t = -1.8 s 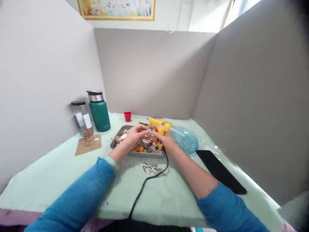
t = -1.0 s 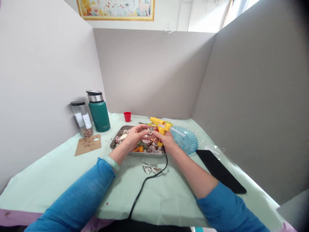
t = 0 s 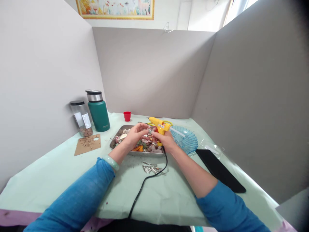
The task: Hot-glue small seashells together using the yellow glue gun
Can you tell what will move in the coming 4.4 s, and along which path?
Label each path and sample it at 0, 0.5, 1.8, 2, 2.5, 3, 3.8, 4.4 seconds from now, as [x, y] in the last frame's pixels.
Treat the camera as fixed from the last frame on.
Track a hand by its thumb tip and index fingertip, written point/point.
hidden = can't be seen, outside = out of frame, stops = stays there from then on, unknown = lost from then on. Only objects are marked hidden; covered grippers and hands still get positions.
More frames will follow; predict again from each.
left hand: [151, 131]/[149, 128] [152, 131]/[148, 133] [149, 133]/[148, 134] [149, 132]/[148, 133] [150, 131]/[148, 133] [150, 132]/[147, 133] [152, 132]/[149, 130] [152, 132]/[148, 133]

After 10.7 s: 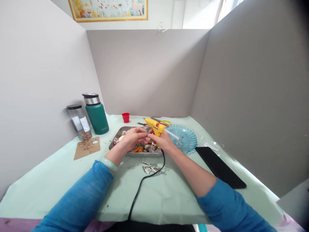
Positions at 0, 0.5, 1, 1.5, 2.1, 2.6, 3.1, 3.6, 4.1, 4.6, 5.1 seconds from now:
small seashell craft piece: [147, 134] [149, 134] [142, 129] [137, 125] stops
left hand: [149, 135]/[145, 133] [148, 132]/[147, 133] [143, 127]/[141, 128] [136, 124]/[136, 125] [137, 124]/[135, 126] [138, 124]/[135, 126] [138, 124]/[135, 126] [137, 123]/[135, 125] [138, 123]/[136, 123] stops

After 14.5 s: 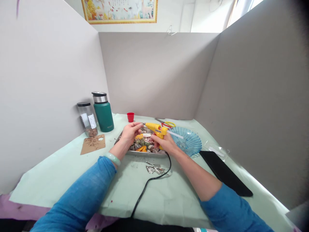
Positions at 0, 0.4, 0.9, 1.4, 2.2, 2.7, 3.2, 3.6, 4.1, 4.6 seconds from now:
yellow hot glue gun: [159, 130] [160, 129] [161, 129] [164, 127] [171, 124] [171, 124] [170, 124] [168, 125] stops
small seashell craft piece: [143, 124] [143, 124] [144, 124] [153, 136] [162, 128] [160, 129] [158, 130] [156, 132] stops
left hand: [143, 125]/[141, 124] [143, 125]/[141, 124] [143, 125]/[141, 124] [153, 136]/[152, 135] [155, 145]/[160, 147] [155, 137]/[155, 135] [157, 134]/[158, 130] [156, 135]/[155, 130] stops
right hand: [150, 136]/[151, 139] [151, 135]/[152, 140] [152, 133]/[153, 136] [154, 133]/[155, 133] [161, 128]/[164, 126] [160, 128]/[164, 127] [159, 130]/[162, 128] [156, 131]/[159, 130] stops

